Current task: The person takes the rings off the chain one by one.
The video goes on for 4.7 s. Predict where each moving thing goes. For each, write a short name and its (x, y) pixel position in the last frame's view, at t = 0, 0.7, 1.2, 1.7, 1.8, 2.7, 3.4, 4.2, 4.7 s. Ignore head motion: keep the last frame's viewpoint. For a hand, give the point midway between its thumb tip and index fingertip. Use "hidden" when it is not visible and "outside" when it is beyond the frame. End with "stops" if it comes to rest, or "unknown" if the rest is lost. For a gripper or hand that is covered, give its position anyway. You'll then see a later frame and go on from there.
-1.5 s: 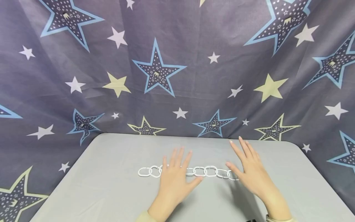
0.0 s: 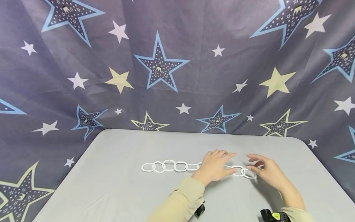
white plastic ring: (249, 174) (249, 174) (250, 176) (248, 172) (247, 170) (243, 167) (240, 168) (240, 169) (243, 169)
white plastic ring: (237, 171) (237, 170) (238, 172) (238, 171) (238, 169) (235, 165) (233, 163) (232, 163) (231, 161)
left hand: (233, 161) (235, 166) (233, 167) (232, 166) (232, 164) (228, 162) (226, 160) (225, 160) (223, 158)
right hand: (243, 161) (246, 171) (248, 172) (246, 167) (245, 166) (239, 162) (236, 164) (235, 164) (239, 163)

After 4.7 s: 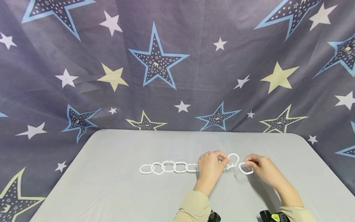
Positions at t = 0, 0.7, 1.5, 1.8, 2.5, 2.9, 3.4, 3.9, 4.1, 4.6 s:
white plastic ring: (246, 168) (248, 157) (255, 152) (253, 151) stops
right hand: (241, 162) (244, 151) (252, 147) (251, 146) (250, 146) (249, 144) (244, 152) (235, 161) (232, 162) (228, 165)

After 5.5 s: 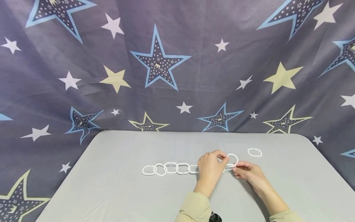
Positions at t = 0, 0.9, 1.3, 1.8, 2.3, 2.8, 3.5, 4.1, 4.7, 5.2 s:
white plastic ring: (232, 160) (227, 160) (225, 160) (222, 161) (222, 162) (220, 161) (222, 155) (229, 150) (235, 151) (235, 151)
left hand: (224, 156) (221, 155) (219, 156) (216, 156) (217, 156) (215, 156) (215, 151) (223, 146) (231, 146) (230, 146)

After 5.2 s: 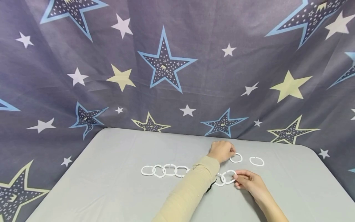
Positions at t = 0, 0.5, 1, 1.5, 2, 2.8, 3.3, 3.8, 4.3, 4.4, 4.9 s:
white plastic ring: (229, 177) (229, 176) (229, 177) (229, 177) (229, 176) (229, 176) (227, 173) (226, 170) (224, 169) (224, 169) (223, 166)
left hand: (232, 152) (225, 151) (220, 160) (211, 169) (210, 173) (211, 171) (209, 170) stops
right hand: (229, 174) (229, 174) (229, 174) (229, 174) (230, 174) (229, 172) (227, 169) (223, 165) (220, 167) (219, 167) (220, 164)

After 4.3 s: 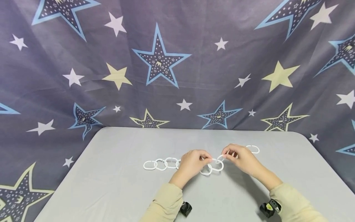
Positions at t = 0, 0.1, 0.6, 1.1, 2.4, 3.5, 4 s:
white plastic ring: (222, 158) (222, 158) (221, 155) (227, 153) (257, 159) stops
right hand: (218, 156) (218, 156) (218, 153) (227, 149) (259, 157) stops

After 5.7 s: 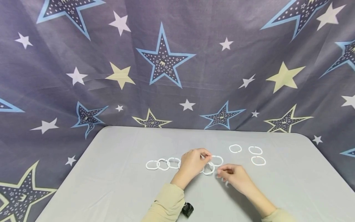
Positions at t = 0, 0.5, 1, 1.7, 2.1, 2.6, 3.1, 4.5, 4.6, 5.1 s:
white plastic ring: (216, 161) (215, 159) (215, 159) (211, 160) (210, 161) (207, 161) (206, 160) (202, 165) stops
white plastic ring chain: (179, 163) (178, 163) (178, 164) (177, 163) (177, 163) (176, 163) (176, 163) (186, 169) stops
left hand: (208, 156) (207, 154) (206, 154) (205, 155) (203, 155) (201, 155) (199, 154) (196, 158) stops

